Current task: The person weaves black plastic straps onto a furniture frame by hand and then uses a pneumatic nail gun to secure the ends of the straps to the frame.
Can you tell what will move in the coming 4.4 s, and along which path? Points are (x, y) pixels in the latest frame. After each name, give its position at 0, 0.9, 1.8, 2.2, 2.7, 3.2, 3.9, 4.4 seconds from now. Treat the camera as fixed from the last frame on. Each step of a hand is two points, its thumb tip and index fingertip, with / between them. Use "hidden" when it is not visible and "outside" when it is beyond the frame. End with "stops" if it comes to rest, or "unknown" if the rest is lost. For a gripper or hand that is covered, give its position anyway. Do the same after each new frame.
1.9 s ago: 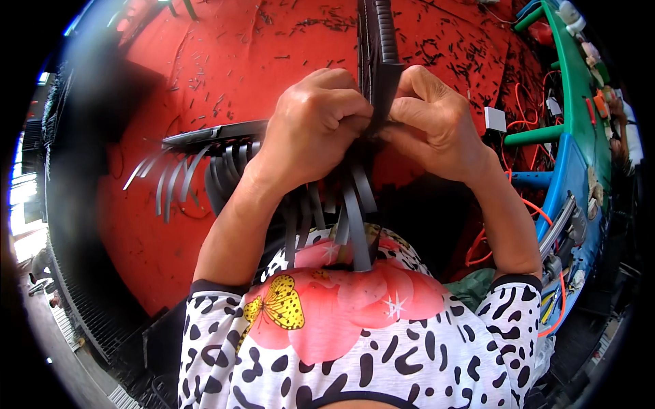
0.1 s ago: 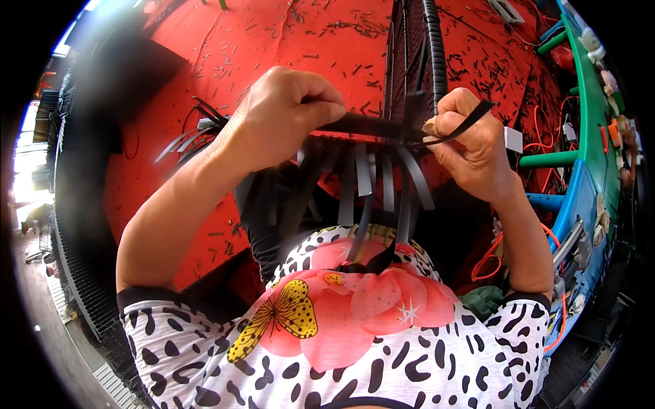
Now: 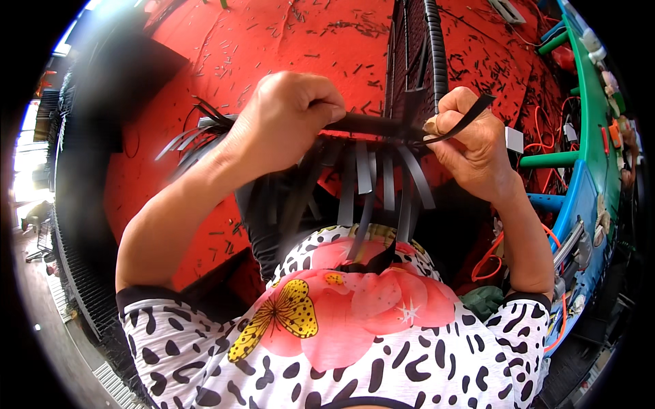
black woven furniture frame: (394, 118) (390, 118) (390, 132) (400, 131) (420, 131) (417, 130) (427, 135) (426, 138)
left hand: (335, 109)/(335, 109) (328, 105)/(325, 107) (331, 114)/(325, 112) (349, 110)/(344, 108) (357, 106)/(352, 104) (351, 106)/(345, 105) (363, 114)/(356, 113) (356, 115)/(349, 113)
right hand: (430, 137)/(438, 131) (420, 129)/(424, 119) (417, 124)/(407, 117) (422, 119)/(418, 108) (432, 126)/(432, 118) (431, 80)/(422, 89) (482, 99)/(473, 87) (456, 154)/(460, 126)

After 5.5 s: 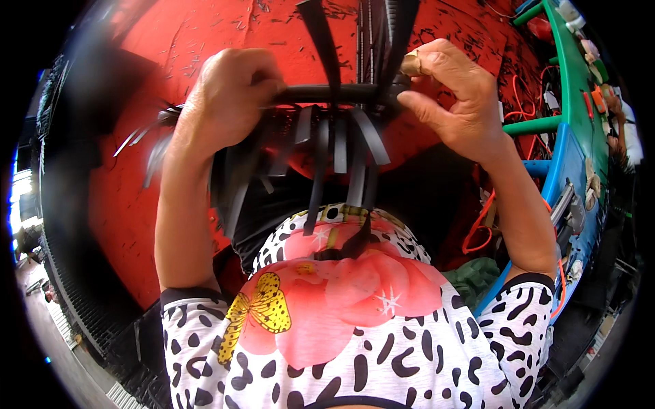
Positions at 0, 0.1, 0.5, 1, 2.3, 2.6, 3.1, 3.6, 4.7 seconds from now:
black woven furniture frame: (360, 94) (358, 94) (325, 54) outside outside outside outside outside (450, 6)
left hand: (273, 83)/(270, 82) (273, 84)/(270, 83) (261, 66)/(259, 62) (267, 9)/(269, 2) outside outside outside outside outside
right hand: (403, 94)/(399, 58) (396, 83)/(391, 58) (348, 74)/(346, 54) (337, 1)/outside outside outside outside outside (582, 201)/(581, 193)

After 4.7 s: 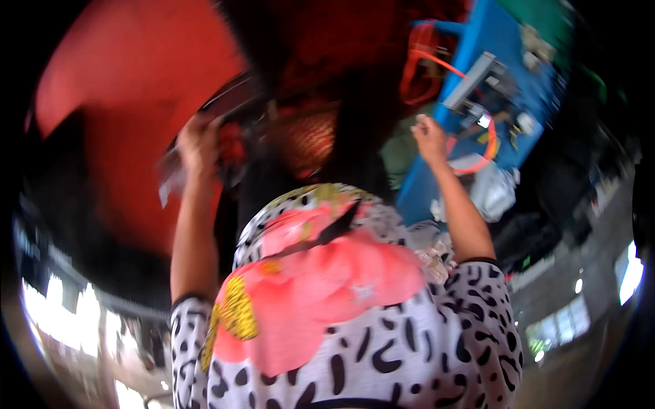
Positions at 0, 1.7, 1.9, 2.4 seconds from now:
black woven furniture frame: (251, 77) outside outside outside
gray pneumatic nail gun: (483, 90) (486, 85) (493, 80) (535, 88)
left hand: (216, 117)/(211, 125) (259, 80)/(257, 88) (256, 83)/(253, 91) (253, 85)/(248, 95)
right hand: (411, 125)/(417, 116) (494, 85)/(502, 92) (505, 84)/(511, 88) (542, 88)/(544, 90)

